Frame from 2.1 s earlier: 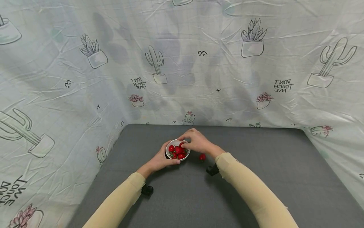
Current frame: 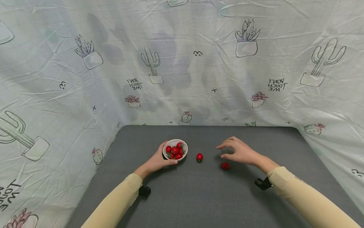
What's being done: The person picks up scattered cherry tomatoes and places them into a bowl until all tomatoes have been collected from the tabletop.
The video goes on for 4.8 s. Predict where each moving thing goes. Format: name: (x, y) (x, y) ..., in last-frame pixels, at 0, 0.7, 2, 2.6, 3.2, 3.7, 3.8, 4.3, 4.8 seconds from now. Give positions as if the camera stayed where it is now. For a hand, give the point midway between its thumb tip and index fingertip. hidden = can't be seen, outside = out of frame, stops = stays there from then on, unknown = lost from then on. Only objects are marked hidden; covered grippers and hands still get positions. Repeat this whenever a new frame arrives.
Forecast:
red cherry tomato: (225, 166) (225, 166) (225, 165) (225, 165) (222, 157) (213, 149) (211, 148) (199, 145) (193, 142)
right hand: (218, 154) (225, 164) (224, 167) (224, 167) (221, 159) (211, 150) (209, 150) (197, 146) (191, 143)

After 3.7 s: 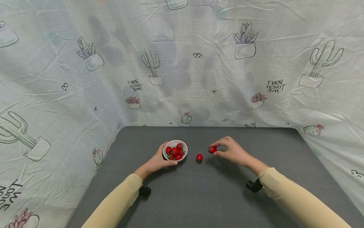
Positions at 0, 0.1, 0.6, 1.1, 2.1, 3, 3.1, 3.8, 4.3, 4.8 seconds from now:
red cherry tomato: (212, 149) (210, 149) (199, 146) (193, 143) (183, 145) (181, 152) stops
right hand: (211, 151) (208, 150) (197, 147) (191, 144) (180, 146) (180, 150) (181, 149) (189, 145) (196, 147) (197, 149)

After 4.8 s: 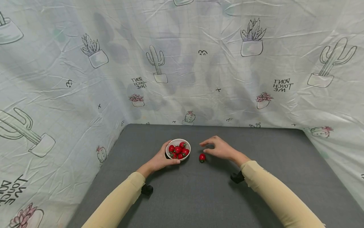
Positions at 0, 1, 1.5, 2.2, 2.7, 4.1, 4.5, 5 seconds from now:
red cherry tomato: (202, 157) (202, 157) (202, 157) (204, 157) (204, 156) (205, 148) (203, 144) (197, 141)
right hand: (201, 148) (201, 154) (201, 157) (201, 158) (202, 158) (203, 149) (200, 146) (194, 143)

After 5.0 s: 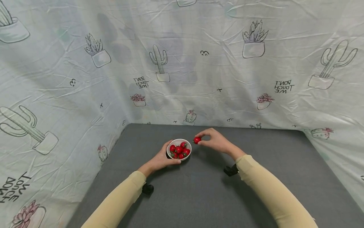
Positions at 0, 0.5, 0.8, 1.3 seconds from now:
red cherry tomato: (197, 140) (190, 137) (185, 138) (180, 136)
right hand: (194, 142) (187, 138) (182, 138) (177, 137)

